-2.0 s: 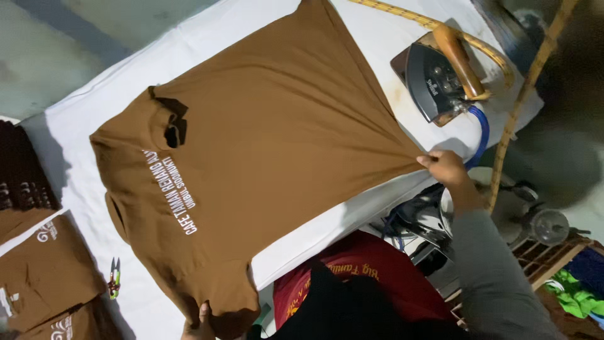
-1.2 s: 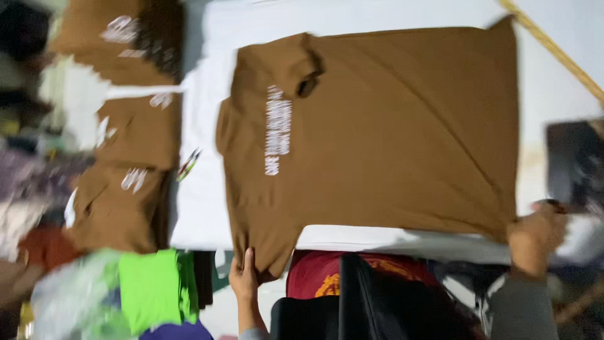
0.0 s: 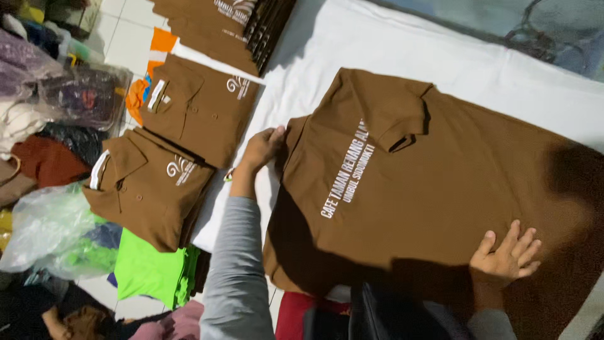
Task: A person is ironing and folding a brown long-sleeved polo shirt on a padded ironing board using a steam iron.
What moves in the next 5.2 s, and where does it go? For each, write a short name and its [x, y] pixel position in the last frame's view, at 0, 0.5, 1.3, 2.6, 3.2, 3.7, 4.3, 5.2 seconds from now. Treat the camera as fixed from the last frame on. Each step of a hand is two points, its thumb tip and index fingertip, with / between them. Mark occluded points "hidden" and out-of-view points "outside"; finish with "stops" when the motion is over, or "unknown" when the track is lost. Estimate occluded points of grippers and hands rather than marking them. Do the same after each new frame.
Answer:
brown polo shirt with white back print: [434, 203] [429, 199] [432, 204] [429, 191] [445, 194] [437, 204] [467, 213] [438, 205]
left hand: [284, 130]/[283, 143] [272, 166]/[265, 152] [381, 177]/[372, 144] [346, 65]/[327, 63] [397, 70]/[393, 62] [440, 104]/[440, 94] [433, 251]/[433, 216] [422, 309]/[429, 308]
right hand: [491, 232]/[518, 223] [490, 230]/[515, 220] [392, 99]/[405, 87] outside outside outside [558, 289]/[591, 281] outside

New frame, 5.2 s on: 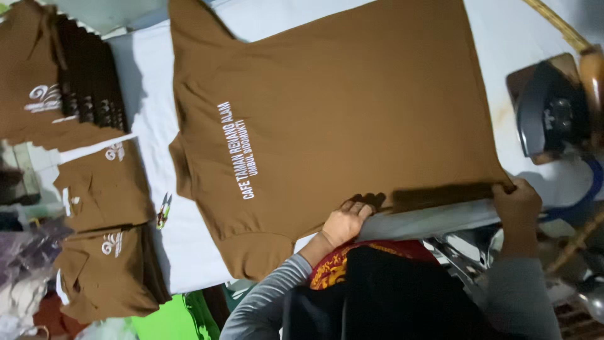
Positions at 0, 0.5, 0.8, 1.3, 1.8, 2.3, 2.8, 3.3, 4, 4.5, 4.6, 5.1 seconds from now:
brown polo shirt with white back print: [326, 127] [320, 130] [323, 132] [324, 127] [324, 127] [324, 127] [324, 127] [324, 127] [324, 127] [302, 109] [297, 110] [310, 114]
steam iron with wooden handle: [557, 109] [557, 109] [557, 109] [557, 109] [552, 101] [547, 108] [544, 103] [396, 65] [368, 39] [237, 81] [223, 90] [236, 94]
left hand: [364, 215]/[369, 210] [275, 234]/[266, 224] [251, 272]/[249, 276] [233, 275]/[235, 278] [297, 184]/[278, 162] [299, 187]/[281, 167] unknown
right hand: [498, 186]/[508, 184] [427, 158]/[446, 132] [431, 157]/[448, 132] [442, 154]/[457, 130] [571, 104]/[597, 90] [568, 110]/[572, 110] [565, 103]/[565, 99] [418, 55]/[414, 49] [378, 16]/[370, 2] [230, 60]/[223, 63] [212, 73]/[207, 72] [230, 85]/[234, 83]

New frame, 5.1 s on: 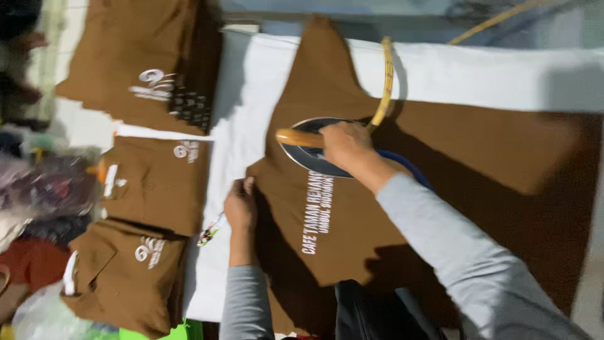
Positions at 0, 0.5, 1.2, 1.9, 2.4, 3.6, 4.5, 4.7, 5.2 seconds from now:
brown polo shirt with white back print: [406, 212] [415, 211] [390, 216] [398, 217] [399, 225] [430, 215] [387, 205] [398, 209] [394, 222]
steam iron with wooden handle: [319, 145] [571, 213] [331, 211] [319, 205] [575, 254] [289, 258] [513, 324] [446, 318] [299, 299]
left hand: [251, 178]/[250, 183] [237, 203]/[233, 215] [237, 227]/[232, 226] [242, 228]/[237, 227] [250, 244]/[254, 253] [271, 318]/[266, 318] [249, 321]/[252, 325] [254, 323]/[255, 335] [260, 319]/[256, 327]
right hand: [330, 148]/[331, 144] [592, 219]/[598, 224] [345, 212]/[343, 205] [328, 205]/[337, 199] [592, 263]/outside [294, 266]/[295, 269] outside outside/[462, 330] [309, 316]/[306, 305]

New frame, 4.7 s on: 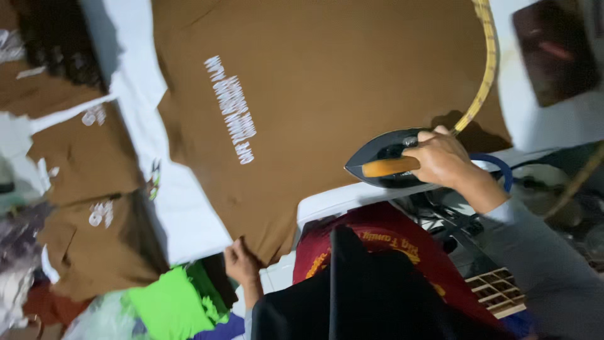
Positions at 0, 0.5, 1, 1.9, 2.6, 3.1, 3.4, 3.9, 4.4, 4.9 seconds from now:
brown polo shirt with white back print: [321, 85] [321, 94] [313, 89] [328, 87] [328, 87] [328, 87] [328, 87] [328, 87] [332, 87] [313, 69]
steam iron with wooden handle: [392, 160] [260, 193] [369, 150] [492, 125] [553, 82] [590, 47] [566, 46] stops
left hand: [238, 240]/[243, 249] [244, 237]/[246, 246] [240, 242]/[242, 251] [332, 157]/[312, 134] [326, 161]/[306, 136] [325, 160]/[305, 137] [325, 161]/[305, 138] [263, 201]/[239, 193] [264, 262]/[270, 261] [172, 153]/[191, 154]
right hand: [412, 169]/[408, 163] [269, 204]/[264, 197] [383, 159]/[384, 159] [527, 103]/[551, 93] [577, 72]/[590, 58] outside outside [523, 81]/[529, 67] [495, 131]/[499, 133] [510, 95]/[512, 80]

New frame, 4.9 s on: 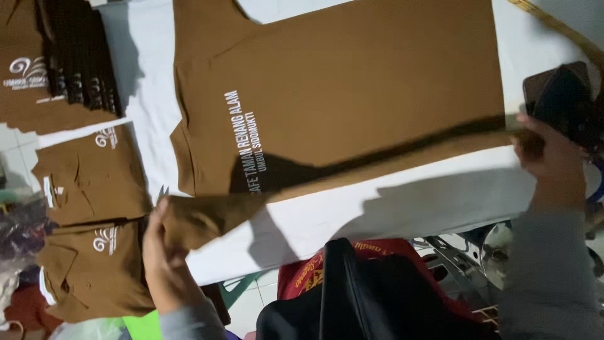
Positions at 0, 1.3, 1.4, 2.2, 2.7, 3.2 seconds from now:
brown polo shirt with white back print: [330, 104] [315, 103] [318, 107] [316, 96] [324, 101] [319, 98]
left hand: [193, 189]/[208, 186] [213, 208]/[196, 206] [221, 208]/[210, 203] [216, 184]/[194, 167] [246, 147]/[222, 124] [232, 99]/[214, 82]
right hand: [517, 145]/[520, 130] [382, 92]/[383, 84] [311, 97]/[309, 90] [238, 83]/[233, 76] [224, 78]/[239, 67] [221, 60]/[247, 62]

